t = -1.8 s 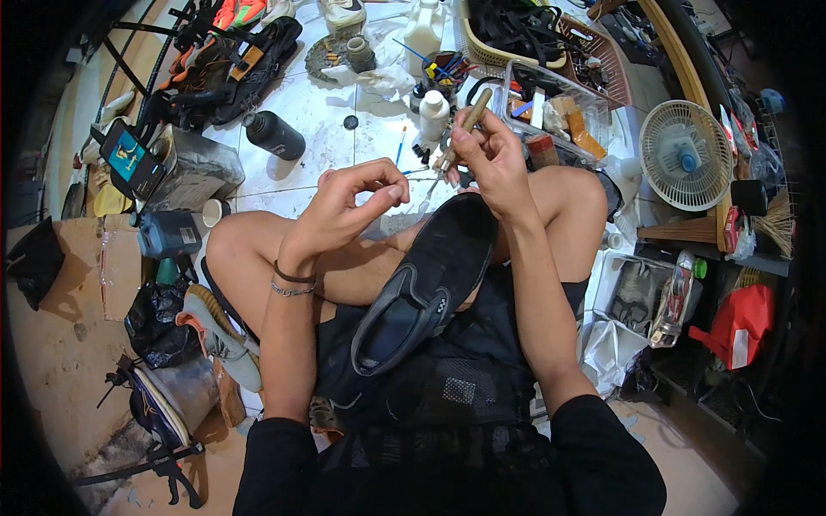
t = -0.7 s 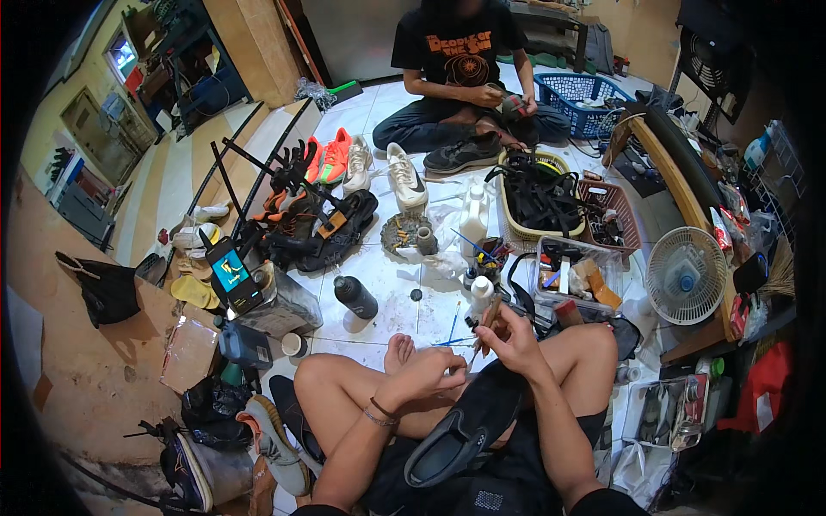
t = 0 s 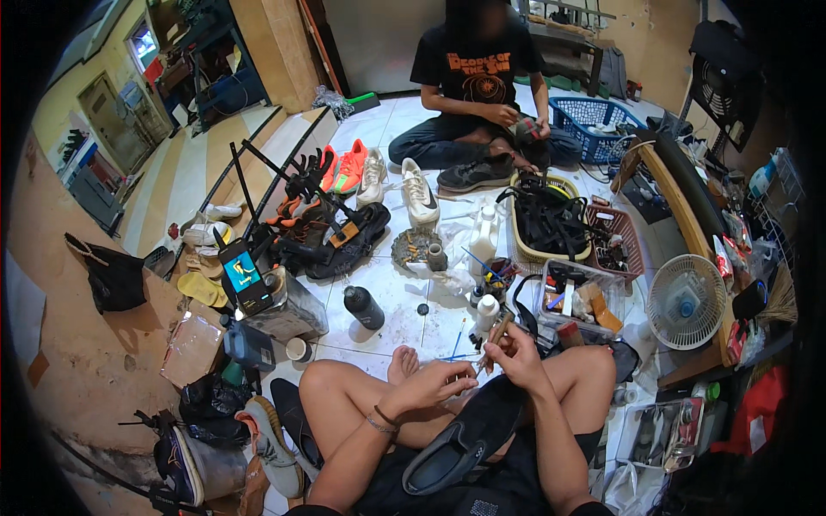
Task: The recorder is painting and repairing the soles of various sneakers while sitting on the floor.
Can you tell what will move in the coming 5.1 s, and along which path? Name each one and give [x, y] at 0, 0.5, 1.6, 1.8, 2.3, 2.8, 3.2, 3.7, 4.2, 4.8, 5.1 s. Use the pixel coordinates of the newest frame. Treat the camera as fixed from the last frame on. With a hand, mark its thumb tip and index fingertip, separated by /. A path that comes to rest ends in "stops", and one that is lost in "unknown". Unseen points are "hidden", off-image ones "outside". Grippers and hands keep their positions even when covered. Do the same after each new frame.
wooden-handled brush: [494, 341] hidden [508, 340] [520, 332] [515, 338] [528, 329] [538, 340] [525, 321] [527, 324] [521, 329] [521, 329]
left hand: [473, 384]/[469, 383] [458, 379]/[458, 379] [471, 375]/[474, 370] [481, 378]/[474, 383] [473, 380]/[471, 381] [472, 361]/[473, 364] [469, 363]/[468, 359] [456, 366]/[460, 364] [476, 368]/[475, 358] [473, 372]/[465, 364] [472, 372]/[463, 364]
right hand: [487, 347]/[489, 340] [481, 341]/[481, 320] [502, 340]/[507, 331] [506, 338]/[511, 330] [504, 340]/[511, 333] [515, 333]/[524, 327] [502, 343]/[510, 338] [513, 324]/[517, 319] [519, 323]/[521, 320] [517, 328]/[508, 335] [520, 330]/[510, 333]

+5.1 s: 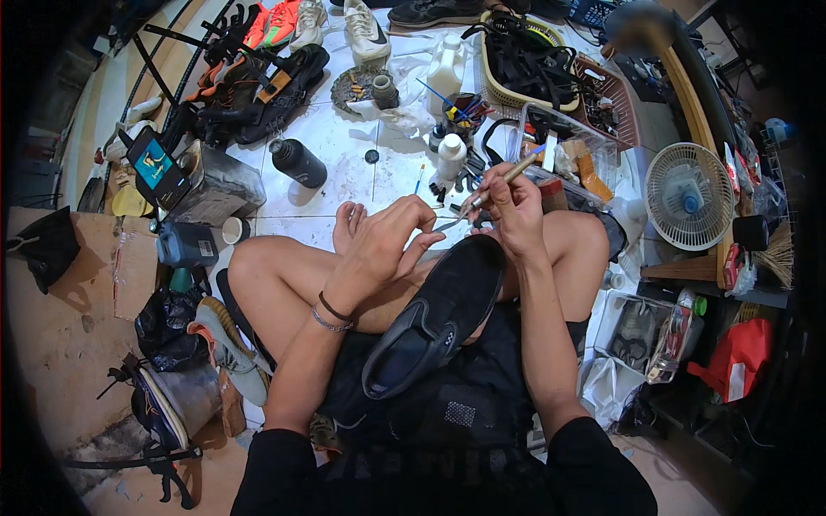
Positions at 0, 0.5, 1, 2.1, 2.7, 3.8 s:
wooden-handled brush: [499, 179] [490, 190] [465, 209] [467, 211] [470, 209] [468, 201]
left hand: [435, 235]/[422, 225] [429, 232]/[425, 230] [433, 252]/[430, 242] [424, 267]/[428, 258] [431, 254]/[428, 247] [432, 243]/[427, 238]
right hand: [498, 180]/[483, 184] [473, 197]/[467, 193] [451, 220]/[453, 213] [454, 222]/[450, 222] [459, 211]/[457, 214] [457, 206]/[454, 208]

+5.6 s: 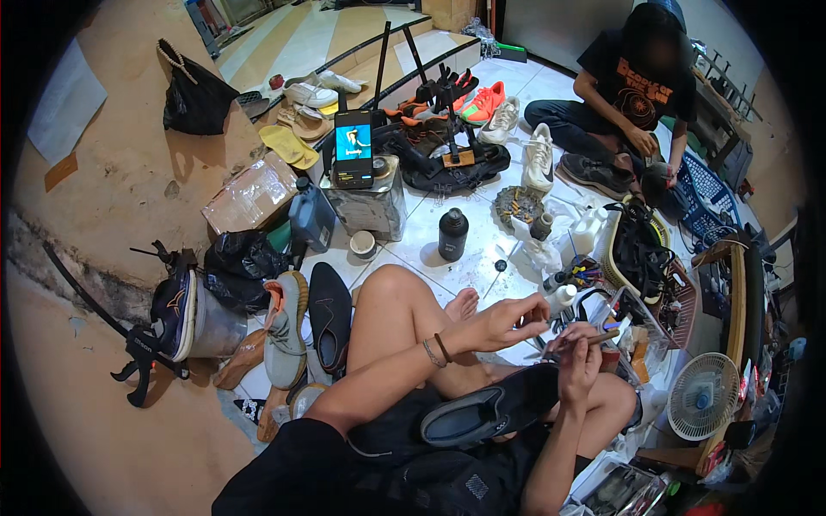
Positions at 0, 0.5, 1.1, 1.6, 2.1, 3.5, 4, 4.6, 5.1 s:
wooden-handled brush: [587, 341] [572, 357] [561, 360] [550, 367] [547, 356] [551, 360] [546, 360] [555, 351] [638, 418]
left hand: [545, 333]/[542, 319] [542, 342]/[544, 309] [532, 355]/[545, 310] [526, 360]/[544, 323] [532, 357]/[544, 326] [526, 360]/[541, 324] [524, 354]/[535, 319] [533, 326]/[540, 311] [538, 319]/[529, 317]
right hand: [583, 337]/[572, 336] [541, 349]/[542, 335] [537, 360]/[538, 355] [533, 366]/[538, 362] [540, 359]/[548, 352] [524, 372]/[528, 367] [524, 366]/[528, 362] [540, 345]/[548, 344] [637, 410]/[613, 407]

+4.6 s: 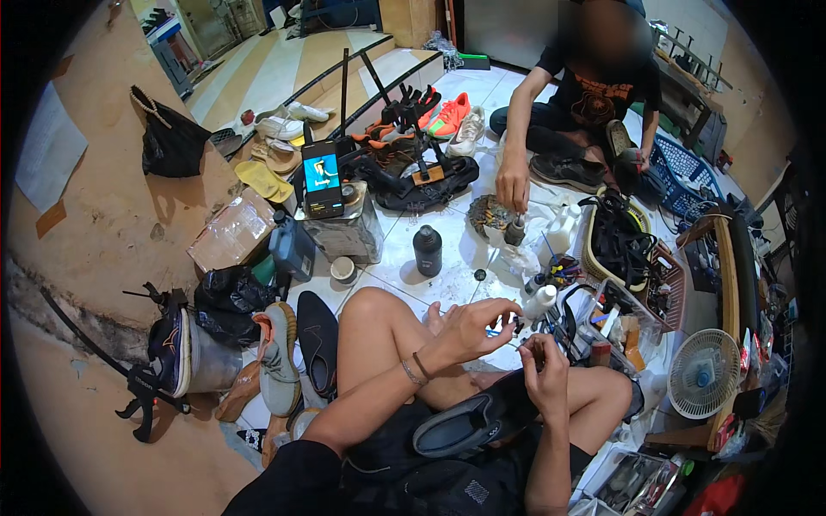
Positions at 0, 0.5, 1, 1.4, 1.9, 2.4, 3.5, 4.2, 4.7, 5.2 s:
wooden-handled brush: [538, 352] [624, 410] hidden hidden hidden [558, 374] [566, 366] [578, 352] [587, 340] [594, 334]
left hand: [513, 331]/[518, 315] [517, 324]/[509, 322] [473, 283]/[479, 297] [558, 421]/[574, 411] [591, 381]/[615, 375] [536, 301]/[532, 301] [535, 313]/[534, 313] [556, 322]/[559, 329] [551, 353]/[568, 342] [554, 368]/[569, 324]
right hand: [523, 348]/[531, 346] [621, 402]/[597, 402] [500, 389]/[488, 367] [420, 313]/[431, 310] [605, 333]/[596, 319] [548, 359]/[547, 363] [551, 352]/[553, 356] [592, 373]/[595, 366] [553, 339]/[569, 328] [566, 332]/[575, 320]

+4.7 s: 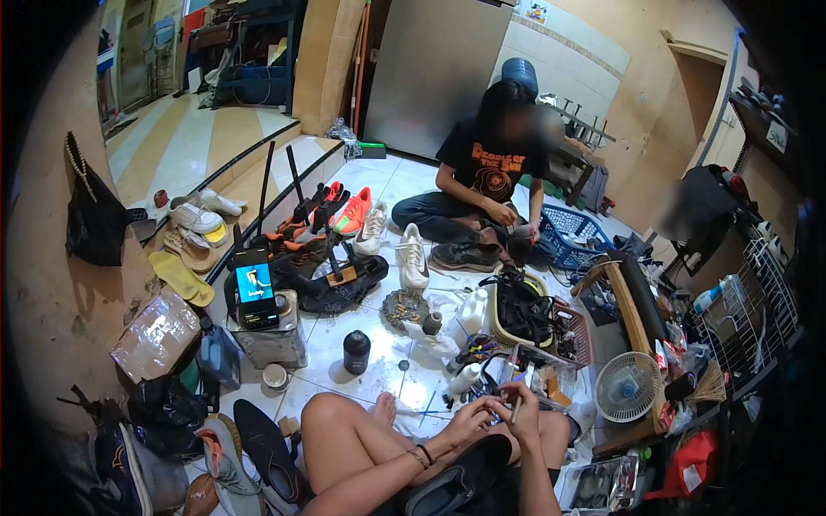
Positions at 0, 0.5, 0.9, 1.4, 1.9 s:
left hand: [491, 416]/[502, 403] [501, 426]/[501, 389] [503, 438]/[503, 387] [480, 435]/[502, 396] [487, 443]/[513, 403]
right hand: [490, 405]/[501, 393] [499, 396]/[504, 385] [505, 401]/[504, 397] [505, 407]/[505, 408] [508, 410]/[514, 414]

